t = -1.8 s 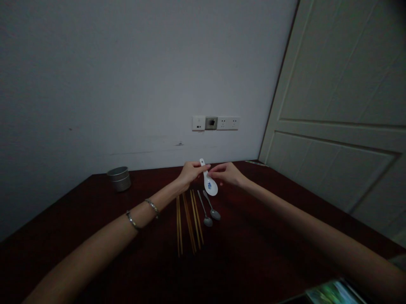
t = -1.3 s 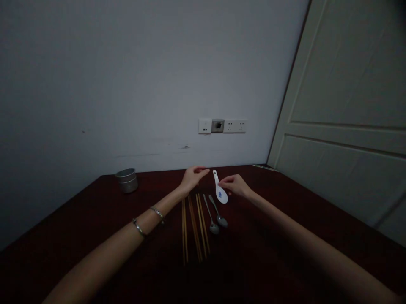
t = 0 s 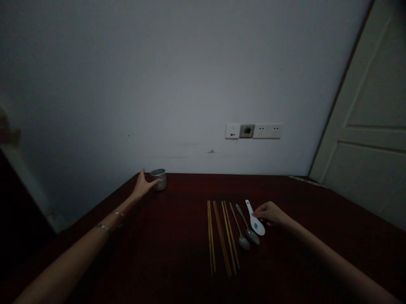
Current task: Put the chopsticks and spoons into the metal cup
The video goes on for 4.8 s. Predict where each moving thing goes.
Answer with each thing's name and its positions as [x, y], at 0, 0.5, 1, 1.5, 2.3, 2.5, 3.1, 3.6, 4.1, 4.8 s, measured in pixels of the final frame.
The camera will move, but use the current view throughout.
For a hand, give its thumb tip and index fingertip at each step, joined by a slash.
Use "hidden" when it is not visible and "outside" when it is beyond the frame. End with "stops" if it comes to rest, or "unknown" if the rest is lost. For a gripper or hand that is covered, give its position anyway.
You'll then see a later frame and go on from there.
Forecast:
metal cup: [159, 180] [159, 179] [174, 174] [223, 181] stops
pair of light wooden chopsticks: [211, 236] [211, 236] [211, 236] [211, 236] [211, 236] [211, 236] [211, 236] [210, 235] [216, 193] [223, 188]
left hand: [159, 180]/[145, 168] [165, 178]/[153, 172] [179, 174]/[169, 169] [226, 183]/[218, 174] [228, 186]/[219, 174] [221, 185]/[211, 175] [212, 210]/[205, 214] [213, 209]/[209, 209] [214, 166]/[211, 171] [225, 163]/[223, 161]
right hand: [251, 215]/[255, 218] [260, 207]/[265, 216] [269, 208]/[269, 213] [270, 208]/[269, 213] [269, 208]/[268, 213] [270, 209]/[269, 214] [269, 211]/[269, 216] [270, 206]/[270, 211] [222, 184]/[219, 181] [220, 187]/[215, 186]

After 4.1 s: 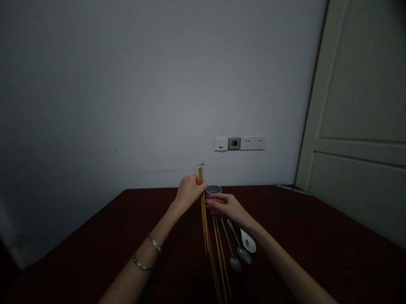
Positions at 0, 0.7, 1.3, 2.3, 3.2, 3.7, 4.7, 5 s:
pair of light wooden chopsticks: [204, 211] [208, 205] [207, 205] [210, 203] [214, 162] [212, 175] [220, 177] [220, 177]
left hand: [202, 182]/[200, 186] [211, 180]/[210, 177] [214, 185]/[215, 182] [216, 190]/[219, 189] [216, 150]/[215, 150] [213, 165]/[213, 165] [204, 171]/[202, 170] [199, 186]/[198, 188]
right hand: [209, 201]/[207, 197] [206, 205]/[203, 203] [216, 179]/[213, 173] [214, 185]/[211, 181] [234, 177]/[232, 177] [232, 181]/[229, 180] [234, 180]/[232, 179] [236, 181]/[233, 180]

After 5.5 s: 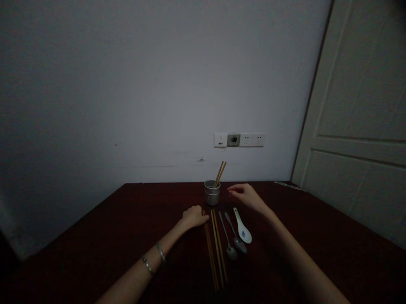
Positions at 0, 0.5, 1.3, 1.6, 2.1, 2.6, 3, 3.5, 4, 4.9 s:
pair of reddish-brown wooden chopsticks: [211, 251] [211, 250] [207, 217] [208, 208] [208, 202] [207, 201] [209, 204] [207, 203] [208, 151] [213, 172]
left hand: [208, 217]/[202, 219] [209, 220]/[205, 217] [205, 186]/[202, 188] [209, 181]/[204, 183] [209, 175]/[208, 173] [211, 176]/[212, 176] [214, 180]/[215, 179] [214, 181]/[216, 179] [209, 132]/[209, 133] [215, 163]/[214, 163]
right hand: [231, 193]/[227, 192] [233, 204]/[228, 204] [212, 204]/[210, 199] [202, 203]/[201, 204] [204, 201]/[200, 200] [220, 169]/[216, 165] [211, 172]/[209, 169] [215, 175]/[212, 169] [251, 178]/[251, 178] [250, 178]/[248, 180]

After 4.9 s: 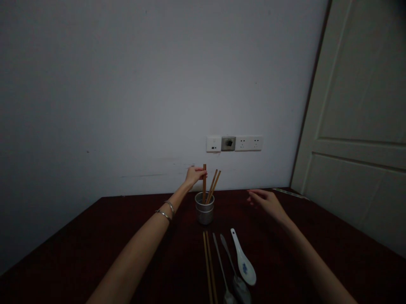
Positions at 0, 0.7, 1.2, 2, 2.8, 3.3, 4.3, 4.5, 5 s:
pair of light wooden chopsticks: [209, 269] [209, 269] [209, 269] [209, 286] [202, 253] [207, 251] [199, 232] [192, 180] [200, 175]
left hand: [208, 172]/[207, 173] [204, 175]/[200, 171] [208, 230]/[200, 232] [209, 242]/[207, 241] [208, 213]/[206, 210] [217, 225]/[217, 226] [206, 206]/[208, 208] [193, 163]/[195, 165] [203, 161]/[202, 164]
right hand: [249, 192]/[247, 193] [251, 193]/[248, 193] [245, 194]/[240, 194] [236, 220]/[228, 217] [204, 204]/[202, 191] [208, 202]/[205, 189] [219, 197]/[214, 181] [243, 180]/[236, 172] [253, 176]/[247, 172]

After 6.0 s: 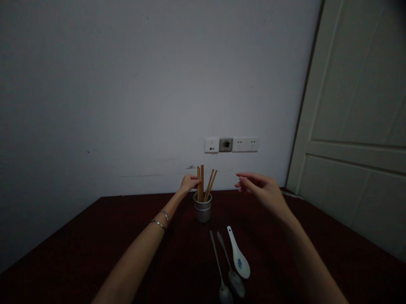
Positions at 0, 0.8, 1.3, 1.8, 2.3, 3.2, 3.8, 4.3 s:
long thin metal spoon with round bowl: [219, 267] [219, 267] [221, 270] [221, 272] [215, 259] [206, 216] [205, 209] [192, 174]
left hand: [203, 181]/[201, 182] [208, 231]/[206, 234] [218, 254]/[214, 249] [218, 253]/[214, 248] [215, 240]/[213, 250] [209, 203]/[207, 214] [209, 209]/[209, 209] [195, 170]/[194, 173]
right hand: [242, 178]/[237, 176] [236, 189]/[230, 187] [240, 222]/[233, 218] [243, 233]/[235, 229] [240, 231]/[233, 227] [209, 216]/[204, 216] [205, 201]/[204, 204] [212, 202]/[213, 194]

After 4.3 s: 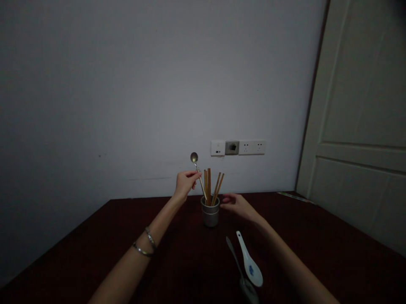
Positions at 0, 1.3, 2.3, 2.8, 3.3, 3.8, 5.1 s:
long thin metal spoon with round bowl: [200, 177] [205, 191] stops
metal spoon with oval bowl: [241, 273] [241, 273] [241, 273] [241, 273] [239, 266] [221, 220] [212, 195]
left hand: [203, 173]/[202, 176] [206, 192]/[206, 192] [202, 193]/[202, 194] [237, 274]/[243, 272] [237, 269]/[240, 269] [223, 216]/[222, 216] [212, 205]/[202, 191]
right hand: [221, 206]/[221, 197] [210, 217]/[209, 199] [225, 212]/[227, 194] [248, 225]/[244, 215] [254, 231]/[248, 222] [237, 215]/[233, 212] [209, 184]/[211, 188]

